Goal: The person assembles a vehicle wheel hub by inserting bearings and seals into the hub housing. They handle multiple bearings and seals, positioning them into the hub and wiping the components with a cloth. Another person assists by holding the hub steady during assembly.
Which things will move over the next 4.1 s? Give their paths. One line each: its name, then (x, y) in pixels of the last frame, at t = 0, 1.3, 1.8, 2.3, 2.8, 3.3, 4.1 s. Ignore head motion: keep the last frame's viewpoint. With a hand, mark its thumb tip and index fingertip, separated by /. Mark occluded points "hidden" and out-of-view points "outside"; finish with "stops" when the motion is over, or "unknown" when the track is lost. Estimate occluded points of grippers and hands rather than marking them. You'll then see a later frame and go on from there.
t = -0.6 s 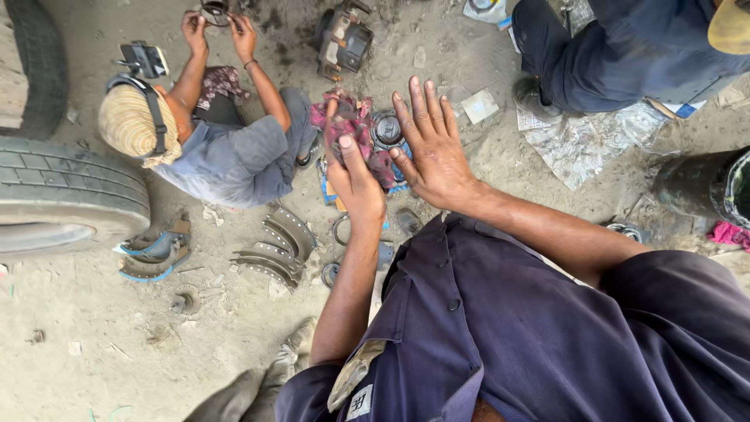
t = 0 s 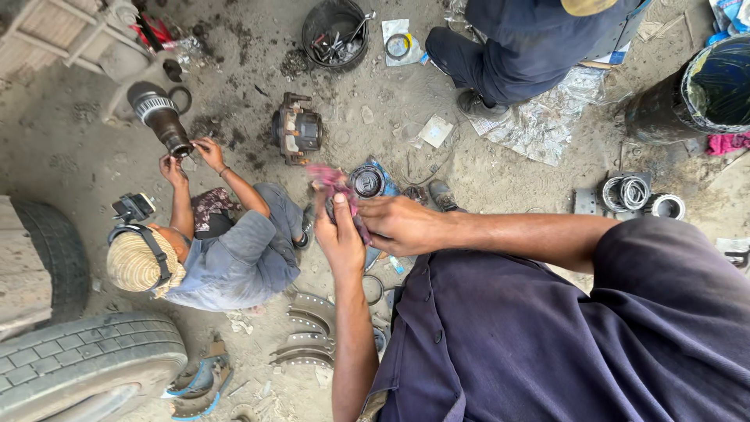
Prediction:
stained pink cloth rag: (337, 197) (400, 134) (358, 171) (390, 204) (367, 177) (418, 93) (366, 65)
left hand: (338, 193)/(338, 177) (280, 203)/(341, 139) (302, 167)/(275, 138) (352, 160)/(305, 142) (387, 181)/(359, 161) (366, 192)/(365, 200) (370, 195)/(380, 204)
right hand: (370, 237)/(358, 222) (402, 105)/(385, 105) (359, 170)/(345, 176) (377, 172)/(365, 184) (360, 181)/(360, 173) (405, 60)/(402, 69) (354, 40)/(354, 56)

